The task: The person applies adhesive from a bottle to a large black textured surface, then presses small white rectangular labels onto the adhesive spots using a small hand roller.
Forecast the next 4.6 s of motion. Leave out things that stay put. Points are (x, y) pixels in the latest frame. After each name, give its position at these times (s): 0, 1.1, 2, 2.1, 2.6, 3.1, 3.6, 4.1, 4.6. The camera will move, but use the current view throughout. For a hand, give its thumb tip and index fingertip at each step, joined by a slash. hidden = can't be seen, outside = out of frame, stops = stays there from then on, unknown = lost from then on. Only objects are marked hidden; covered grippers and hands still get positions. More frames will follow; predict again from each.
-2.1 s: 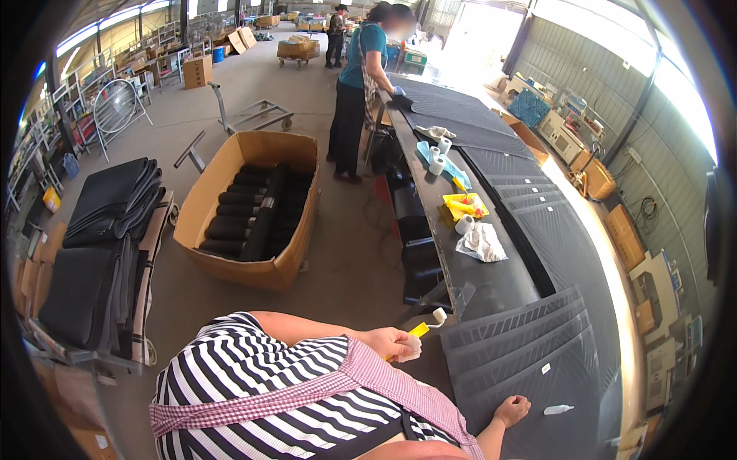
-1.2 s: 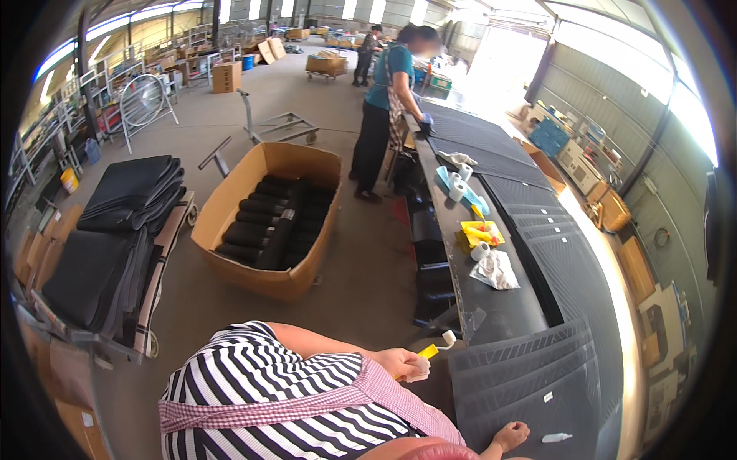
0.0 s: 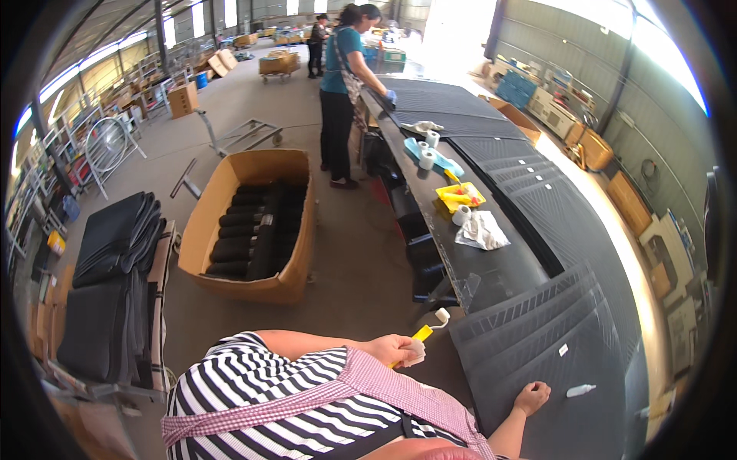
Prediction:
small hand roller with yellow handle: (425, 332) (434, 341) (439, 338) (437, 338) (437, 339) (470, 332) (501, 304) (505, 289) (503, 289)
stack of small white labels: (415, 352) (420, 362) (424, 357) (423, 357) (423, 357) (456, 350) (492, 322) (497, 311) (496, 312)
small white glue bottle: (580, 390) (580, 390) (580, 390) (580, 390) (580, 390) (580, 390) (580, 394) (588, 369) (579, 335)
left hand: (421, 355)/(423, 355) (426, 365)/(429, 362) (427, 361)/(424, 364) (427, 361)/(425, 362) (427, 361)/(425, 363) (459, 353)/(460, 355) (493, 323)/(494, 324) (496, 311)/(499, 310) (497, 313)/(497, 312)
right hand: (535, 386)/(536, 387) (534, 391)/(535, 391) (534, 391)/(535, 391) (534, 391)/(535, 391) (533, 389)/(534, 388) (535, 389)/(536, 389) (566, 392)/(575, 400) (579, 375)/(576, 376) (574, 339)/(575, 341)

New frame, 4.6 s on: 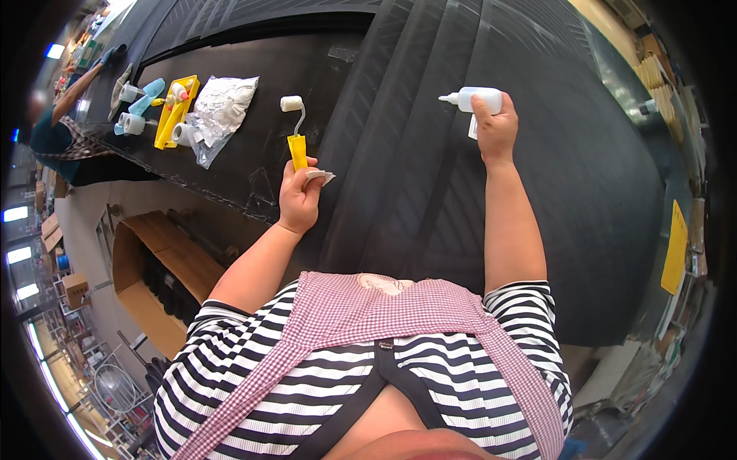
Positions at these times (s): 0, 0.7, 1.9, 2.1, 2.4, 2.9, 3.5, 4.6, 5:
right hand: (477, 96)/(482, 94) (459, 91)/(473, 91) (462, 89)/(467, 94) (461, 89)/(465, 94) (459, 92)/(463, 98) (456, 99)/(459, 106) (469, 93)/(474, 99) (461, 101)/(464, 107) (463, 102)/(467, 107)

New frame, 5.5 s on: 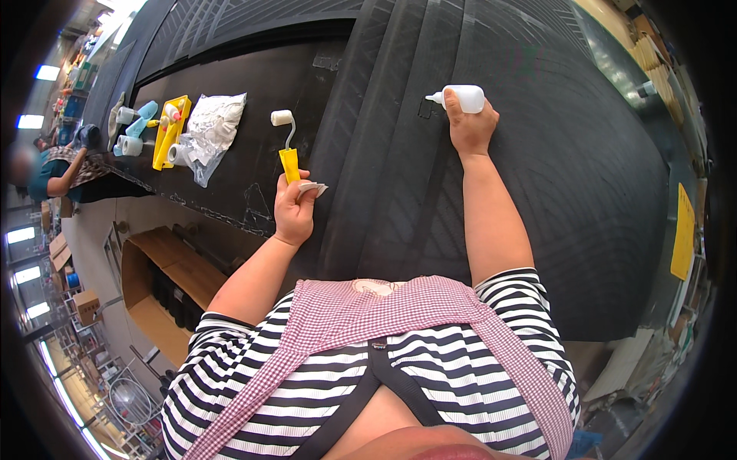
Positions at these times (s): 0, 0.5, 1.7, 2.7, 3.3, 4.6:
small hand roller with yellow handle: (288, 156) (289, 157) (291, 155) (293, 207) (181, 241) (80, 287)
stack of small white labels: (312, 189) (313, 188) (315, 184) (312, 232) (206, 243) (91, 274)
small white glue bottle: (461, 99) (461, 102) (541, 152) (534, 163) (534, 163) hidden
left hand: (316, 188)/(315, 187) (316, 189)/(315, 188) (316, 186)/(317, 183) (314, 231)/(321, 224) (203, 245)/(207, 245) (92, 281)/(94, 275)
right hand: (448, 91)/(457, 95) (449, 93)/(454, 99) (549, 148)/(538, 154) (524, 190)/(528, 195) (448, 188)/(449, 188) (320, 156)/(319, 154)

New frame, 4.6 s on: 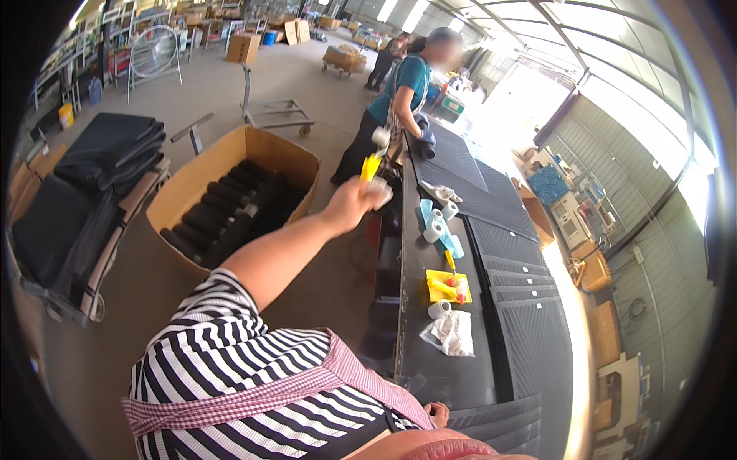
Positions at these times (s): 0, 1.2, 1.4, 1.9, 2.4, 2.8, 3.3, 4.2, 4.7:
small hand roller with yellow handle: (371, 164) (329, 301) (326, 297) (268, 169) (285, 187) (297, 292) (304, 292) (328, 176) (307, 264)
stack of small white labels: (381, 195) (329, 320) (326, 315) (279, 185) (295, 209) hidden hidden (341, 198) (313, 288)
left hand: (377, 195)/(375, 194) (334, 317)/(334, 321) (331, 314)/(332, 318) (281, 189)/(282, 189) (297, 210)/(300, 208) (307, 302)/(305, 309) (314, 304)/(311, 312) (337, 200)/(336, 197) (318, 287)/(314, 287)

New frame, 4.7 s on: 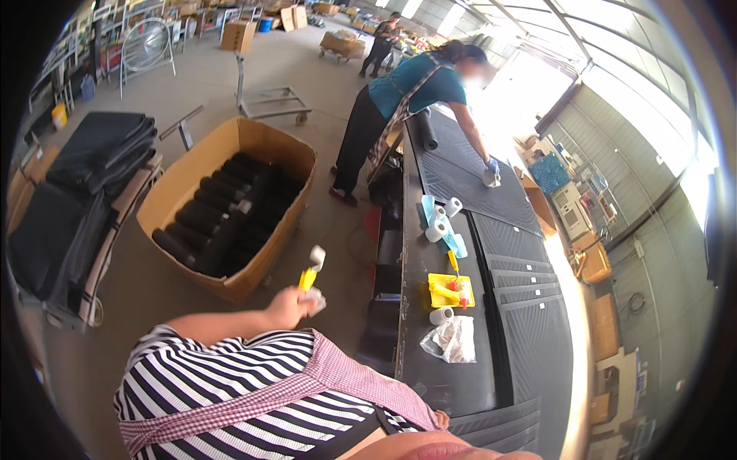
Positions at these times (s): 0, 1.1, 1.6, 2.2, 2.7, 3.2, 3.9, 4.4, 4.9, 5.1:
small hand roller with yellow handle: (309, 276) (299, 167) (384, 112) (419, 113) (416, 93) (419, 97) (306, 311) (305, 315) (283, 259) (266, 224)
stack of small white labels: (314, 301) (313, 189) (393, 141) (433, 132) (431, 119) (433, 117) hidden hidden (290, 276) (276, 241)
left hand: (320, 301)/(315, 300) (314, 194)/(306, 189) (390, 142)/(390, 136) (431, 134)/(427, 135) (430, 120)/(424, 118) (439, 124)/(434, 129) (311, 326)/(308, 328) (311, 332)/(308, 334) (291, 278)/(290, 281) (277, 241)/(276, 245)

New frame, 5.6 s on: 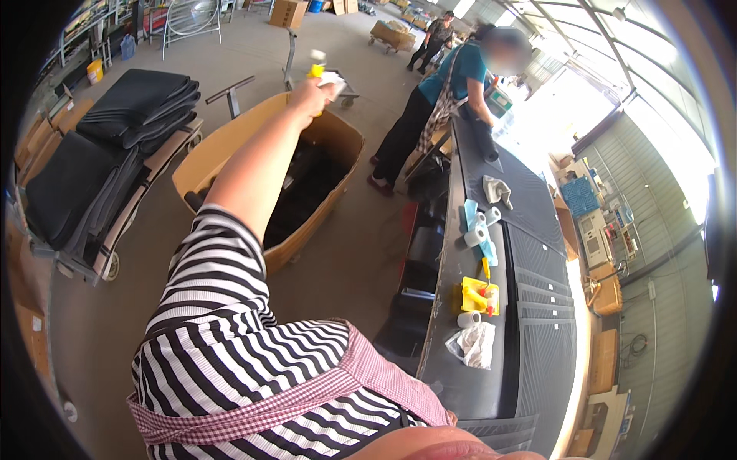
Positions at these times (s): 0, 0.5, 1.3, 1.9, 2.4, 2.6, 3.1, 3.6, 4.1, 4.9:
small hand roller with yellow handle: (317, 71) (306, 274) (321, 286) (413, 295) (500, 392) (493, 430) (458, 432) (446, 433) stops
stack of small white labels: (332, 83) (311, 289) (322, 301) (401, 317) (483, 406) (475, 442) (439, 444) (423, 447) stops
single white rectangular label: hidden hidden hidden hidden hidden (471, 451) outside outside outside outside
left hand: (333, 88)/(330, 90) (315, 296)/(306, 295) (326, 305)/(321, 306) (403, 322)/(405, 322) (483, 413)/(481, 412) (475, 446)/(472, 445) (438, 448)/(434, 447) (420, 448)/(424, 448) stops
right hand: (438, 413)/(440, 413) (439, 408)/(441, 409) (434, 407)/(437, 408) (444, 410)/(444, 411) (480, 429)/(484, 426) (474, 455)/(476, 453) outside outside outside outside

